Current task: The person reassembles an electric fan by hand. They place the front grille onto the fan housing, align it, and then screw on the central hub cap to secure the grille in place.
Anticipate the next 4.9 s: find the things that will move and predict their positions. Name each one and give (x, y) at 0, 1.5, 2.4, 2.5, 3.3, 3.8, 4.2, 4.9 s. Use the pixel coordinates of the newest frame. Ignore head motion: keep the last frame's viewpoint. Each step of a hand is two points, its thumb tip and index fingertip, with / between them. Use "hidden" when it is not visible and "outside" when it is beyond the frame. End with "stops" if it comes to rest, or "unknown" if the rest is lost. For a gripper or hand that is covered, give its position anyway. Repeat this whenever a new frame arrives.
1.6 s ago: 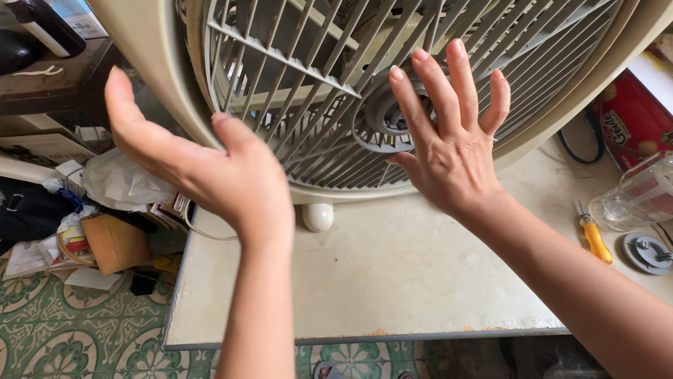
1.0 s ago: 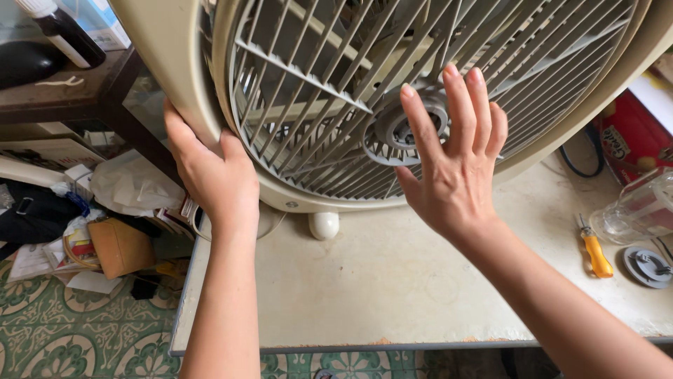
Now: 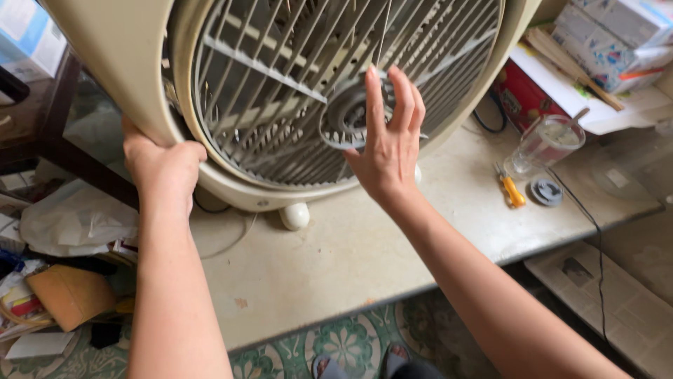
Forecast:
left hand: (200, 148)/(152, 104) (198, 149)/(140, 112) (199, 152)/(141, 114) (199, 151)/(139, 114) (196, 156)/(136, 114) (200, 154)/(142, 114) (210, 173)/(128, 140) (339, 174)/(300, 163)
right hand: (347, 148)/(368, 73) (332, 168)/(367, 102) (327, 172)/(351, 106) (326, 175)/(351, 110) (335, 162)/(397, 97) (338, 151)/(412, 57) (339, 175)/(416, 86) (424, 166)/(429, 168)

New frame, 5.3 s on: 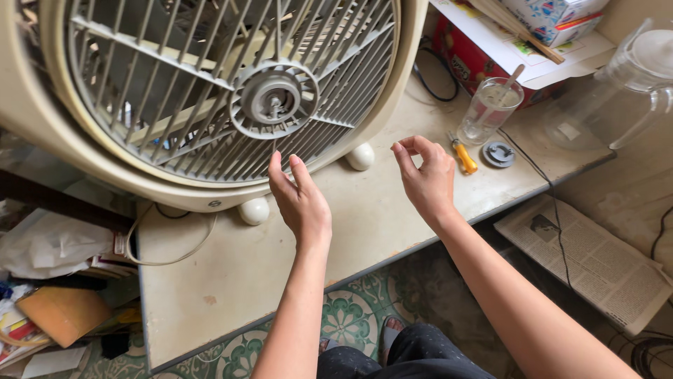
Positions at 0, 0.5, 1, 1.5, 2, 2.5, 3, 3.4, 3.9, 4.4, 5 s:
grey hub cap with red logo: (498, 155) (498, 155) (498, 155) (498, 155) (495, 156) (494, 155) (494, 156) (510, 163) (490, 162) (430, 143) (382, 144)
left hand: (294, 160)/(277, 154) (360, 146)/(345, 139) (408, 137)/(393, 135) (429, 140)/(416, 139) (430, 145)/(415, 145) (425, 148)/(412, 148) (421, 149)/(409, 149) (422, 150)/(411, 149) (419, 147)/(409, 147) (393, 140)/(394, 141) (357, 143)/(371, 141)
right hand: (395, 146)/(400, 148) (453, 143)/(457, 143) (493, 149)/(494, 151) (500, 155)/(513, 137) (491, 165)/(512, 135) (487, 164)/(508, 138) (488, 163)/(509, 137) (499, 165)/(529, 142) (479, 166)/(510, 137) (421, 154)/(449, 112) (373, 161)/(392, 110)

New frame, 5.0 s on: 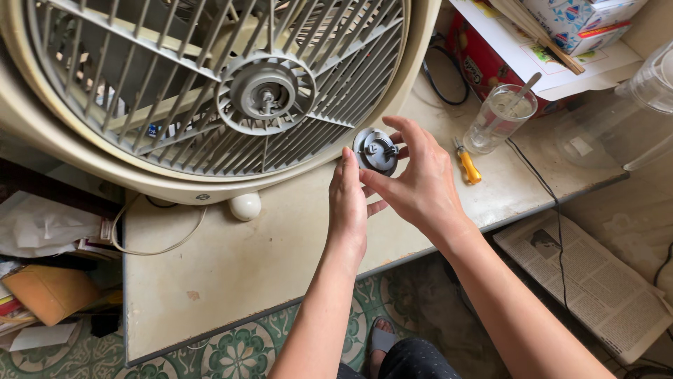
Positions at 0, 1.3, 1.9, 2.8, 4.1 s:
grey hub cap with red logo: (375, 152) (280, 165) (258, 160) (262, 135) (254, 129)
left hand: (346, 150)/(364, 148) (266, 163)/(297, 155) (243, 158)/(277, 148) (260, 142)/(287, 123) (228, 165)/(245, 151)
right hand: (361, 173)/(386, 118) (280, 184)/(295, 127) (261, 188)/(284, 112) (257, 167)/(277, 90) (250, 145)/(283, 92)

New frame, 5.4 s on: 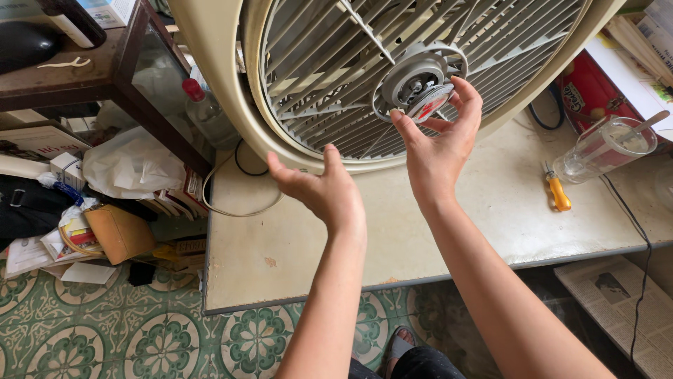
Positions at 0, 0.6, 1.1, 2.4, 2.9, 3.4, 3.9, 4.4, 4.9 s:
grey hub cap with red logo: (430, 103) (426, 98) (421, 94) stops
left hand: (327, 146)/(267, 155) (284, 136)/(218, 144) (265, 126)/(196, 121) (252, 104)/(192, 76) (241, 110)/(189, 80) (249, 126)/(199, 81) (247, 129)/(199, 83) stops
right hand: (393, 113)/(454, 78) (388, 107)/(448, 72) (386, 97)/(446, 68) (380, 96)/(442, 65) (381, 97)/(442, 67) (375, 97)/(442, 69) (378, 101)/(438, 68) (379, 98)/(442, 71) (381, 90)/(444, 82)

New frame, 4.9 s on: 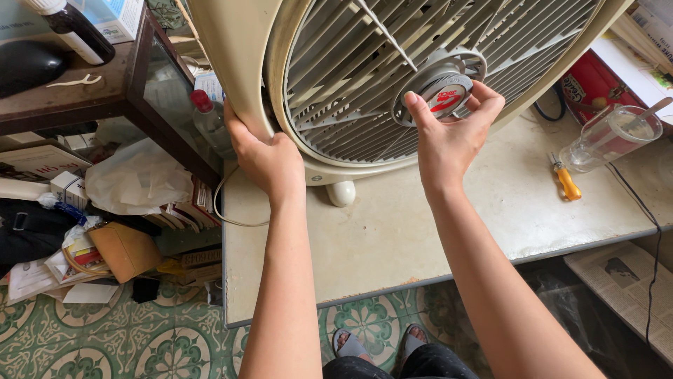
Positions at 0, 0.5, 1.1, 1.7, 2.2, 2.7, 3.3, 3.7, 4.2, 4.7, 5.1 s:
right hand: (409, 93)/(471, 83) (400, 107)/(465, 73) (412, 115)/(472, 69) (410, 102)/(463, 65) (414, 111)/(465, 73) (410, 122)/(450, 74) (419, 121)/(444, 71) (421, 118)/(453, 69) (409, 116)/(458, 69) (405, 96)/(468, 78) (417, 83)/(463, 92)

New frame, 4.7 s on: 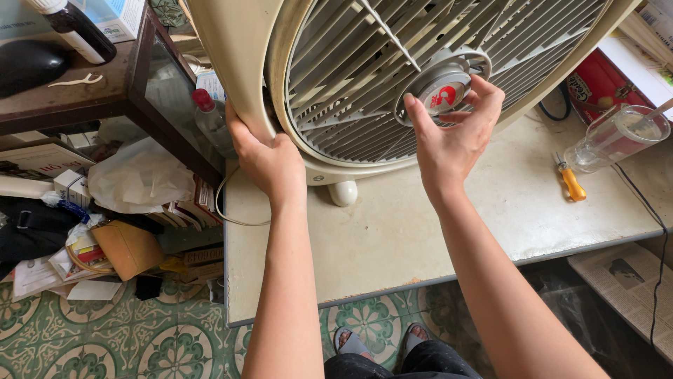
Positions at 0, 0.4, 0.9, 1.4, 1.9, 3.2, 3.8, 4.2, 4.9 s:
left hand: (274, 139)/(227, 96) (274, 139)/(226, 97) (274, 140)/(225, 97) (274, 141)/(227, 99) (274, 141)/(226, 100) (274, 138)/(226, 97) (275, 138)/(226, 99) (276, 140)/(231, 102) (283, 132)/(228, 116)
right hand: (408, 97)/(471, 78) (420, 83)/(467, 92) (421, 83)/(462, 97) (418, 88)/(465, 101) (420, 80)/(461, 97) (422, 77)/(454, 100) (423, 80)/(456, 100) (421, 81)/(454, 100) (439, 90)/(446, 100)

